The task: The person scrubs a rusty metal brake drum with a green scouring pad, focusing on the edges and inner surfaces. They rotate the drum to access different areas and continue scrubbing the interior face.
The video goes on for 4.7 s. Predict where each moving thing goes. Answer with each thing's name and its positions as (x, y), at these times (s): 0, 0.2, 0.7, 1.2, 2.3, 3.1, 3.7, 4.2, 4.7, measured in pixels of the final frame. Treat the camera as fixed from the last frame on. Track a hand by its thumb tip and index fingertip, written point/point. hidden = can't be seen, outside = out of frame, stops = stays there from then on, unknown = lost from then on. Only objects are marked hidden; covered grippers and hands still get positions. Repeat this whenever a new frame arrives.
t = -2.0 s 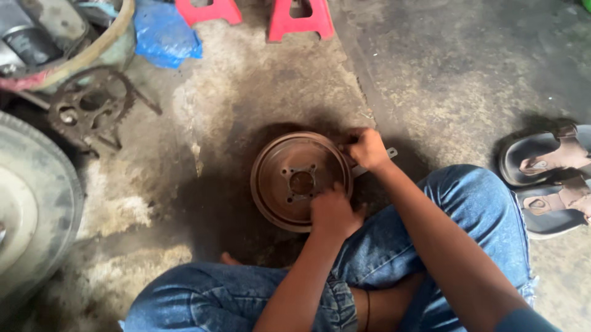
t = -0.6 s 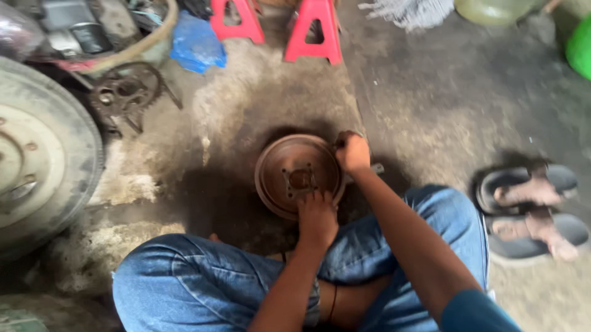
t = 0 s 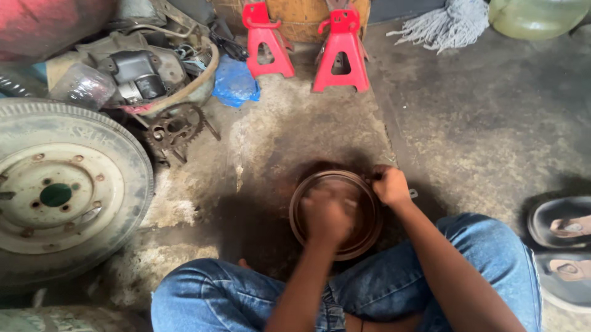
rusty metal brake drum: (336, 214) (336, 218) (329, 202) (330, 194) (308, 176) (312, 170) (312, 173) (316, 176) (318, 168)
small dark green scouring pad: (373, 179) (373, 180) (375, 176) (377, 177) hidden (357, 158) (357, 156) (360, 156) (363, 159)
left hand: (353, 206)/(338, 195) (310, 200)/(290, 195) (294, 205)/(290, 221) (336, 198)/(331, 199) (365, 214)/(360, 232) (280, 168)/(262, 161) (305, 193)/(287, 201) (285, 173)/(274, 179) (289, 173)/(280, 183)
right hand: (367, 179)/(371, 174) (367, 181)/(371, 175) (368, 177)/(373, 176) (375, 180)/(376, 176) (353, 166)/(354, 162) (352, 156)/(357, 158) (352, 150)/(359, 154) (354, 153)/(360, 158) (360, 158)/(366, 159)

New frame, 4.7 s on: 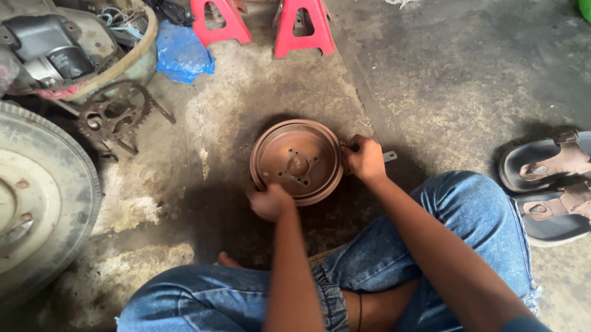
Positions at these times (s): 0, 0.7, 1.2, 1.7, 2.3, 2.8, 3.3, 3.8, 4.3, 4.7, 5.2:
rusty metal brake drum: (297, 162) (307, 160) (302, 165) (298, 161) (301, 189) (297, 188) (295, 172) (296, 157) (294, 176) (294, 167) (292, 161)
small dark green scouring pad: (346, 148) (354, 141) (346, 144) (350, 150) (345, 153) (340, 153) (338, 143) (342, 134) (342, 151) (341, 140) (337, 135)
left hand: (265, 172)/(256, 184) (270, 155)/(252, 141) (267, 167)/(256, 151) (264, 172)/(247, 159) (331, 222)/(310, 219) (259, 194)/(249, 210) (254, 178)/(259, 200) (264, 173)/(257, 184) (358, 189)/(353, 202) (259, 165)/(255, 190) (261, 163)/(256, 184)
right hand: (342, 147)/(349, 147) (349, 139)/(354, 143) (342, 140)/(348, 145) (345, 146)/(351, 151) (338, 152)/(345, 155) (335, 150)/(342, 151) (332, 140)/(339, 145) (336, 130)/(344, 138) (335, 145)/(344, 150) (334, 135)/(342, 141) (332, 130)/(340, 135)

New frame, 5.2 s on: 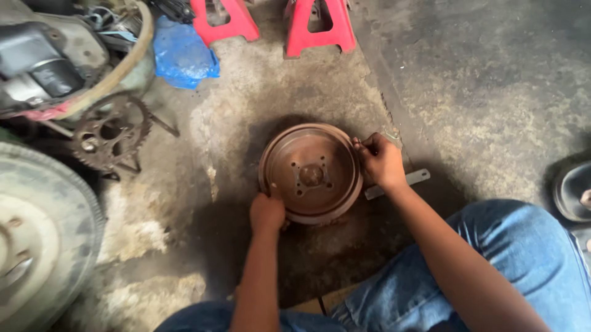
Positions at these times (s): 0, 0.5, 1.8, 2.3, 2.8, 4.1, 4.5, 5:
rusty metal brake drum: (310, 173) (310, 163) (316, 193) (313, 185) (296, 150) (316, 152) (313, 148) (314, 153)
small dark green scouring pad: (362, 147) (367, 156) (374, 175) hidden hidden hidden hidden hidden
left hand: (276, 178)/(271, 199) (308, 174)/(309, 184) (297, 210)/(289, 219) (266, 185)/(265, 205) (249, 172)/(240, 176) (267, 187)/(265, 167) (266, 174)/(245, 158) (268, 181)/(253, 168)
right hand: (356, 142)/(365, 147) (361, 157)/(366, 159) (368, 174)/(374, 176) (367, 147)/(371, 151) (354, 147)/(353, 139) (369, 146)/(364, 131) (367, 152)/(362, 122) (359, 149)/(361, 125)

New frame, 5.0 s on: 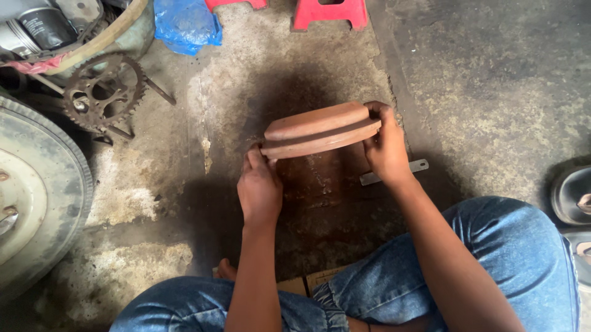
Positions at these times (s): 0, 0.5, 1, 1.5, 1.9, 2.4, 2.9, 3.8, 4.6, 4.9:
rusty metal brake drum: (319, 132) (323, 164) (319, 159) (297, 154) (313, 167) (293, 170) (311, 161) (344, 190) (350, 181) (348, 189)
small dark green scouring pad: hidden hidden hidden (381, 159) (360, 161) (322, 162) (354, 128) (334, 151) (343, 156) (343, 163)
left hand: (270, 157)/(256, 142) (284, 159)/(272, 165) (286, 163)/(270, 162) (280, 160)/(268, 146) (317, 151)/(283, 130) (277, 152)/(265, 130) (276, 137)/(274, 141) (309, 164)/(294, 171) (310, 163)/(299, 172) (309, 167)/(297, 178)
right hand: (366, 131)/(371, 106) (358, 144)/(373, 136) (355, 154)/(359, 139) (398, 149)/(401, 137) (372, 176)/(369, 160) (323, 176)/(319, 161) (349, 132)/(352, 129) (336, 165)/(331, 152) (340, 189)/(340, 179) (346, 187)/(341, 180)

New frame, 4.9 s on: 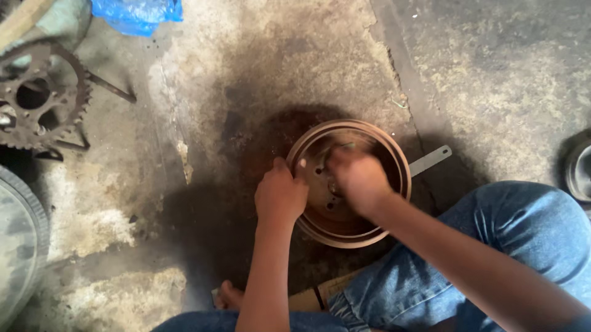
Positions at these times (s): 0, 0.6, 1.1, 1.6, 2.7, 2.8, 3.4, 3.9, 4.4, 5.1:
small dark green scouring pad: (338, 150) (322, 168) (340, 140) hidden (320, 185) (320, 186) (318, 188) (317, 188) (316, 188) (328, 158)
left hand: (301, 162)/(285, 172) (307, 153)/(286, 156) (304, 166)/(284, 160) (306, 159)/(285, 157) (307, 164)/(288, 163) (305, 169)/(286, 163) (302, 164)/(289, 169) (302, 169)/(285, 164) (301, 164)/(285, 159) (300, 175)/(282, 170)
right hand: (342, 178)/(336, 169) (348, 178)/(336, 171) (351, 173)/(347, 169) (345, 174)/(340, 171) (338, 190)/(332, 185) (349, 180)/(345, 175) (334, 196)/(324, 189) (352, 171)/(347, 162) (316, 190)/(319, 172) (323, 172)/(326, 163)

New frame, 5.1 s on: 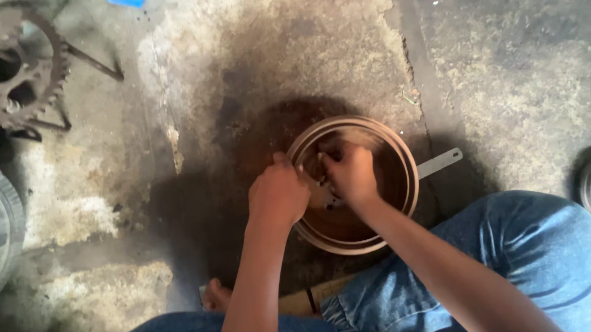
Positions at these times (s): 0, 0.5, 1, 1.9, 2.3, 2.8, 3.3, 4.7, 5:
small dark green scouring pad: (328, 151) (327, 160) (313, 173) (337, 147) (347, 135) (315, 193) hidden (324, 206) (319, 210)
left hand: (298, 169)/(279, 163) (299, 165)/(280, 161) (298, 162)/(278, 154) (293, 139)/(285, 150) (297, 144)/(286, 148) (308, 147)/(287, 135) (305, 160)/(288, 148) (308, 155)/(292, 132) (303, 162)/(290, 136)
right hand: (322, 165)/(326, 156) (323, 164)/(321, 149) (319, 177)/(314, 160) (322, 179)/(321, 175) (339, 167)/(339, 158) (328, 198)/(325, 177) (338, 173)/(338, 153) (323, 210)/(317, 192) (323, 204)/(319, 184)

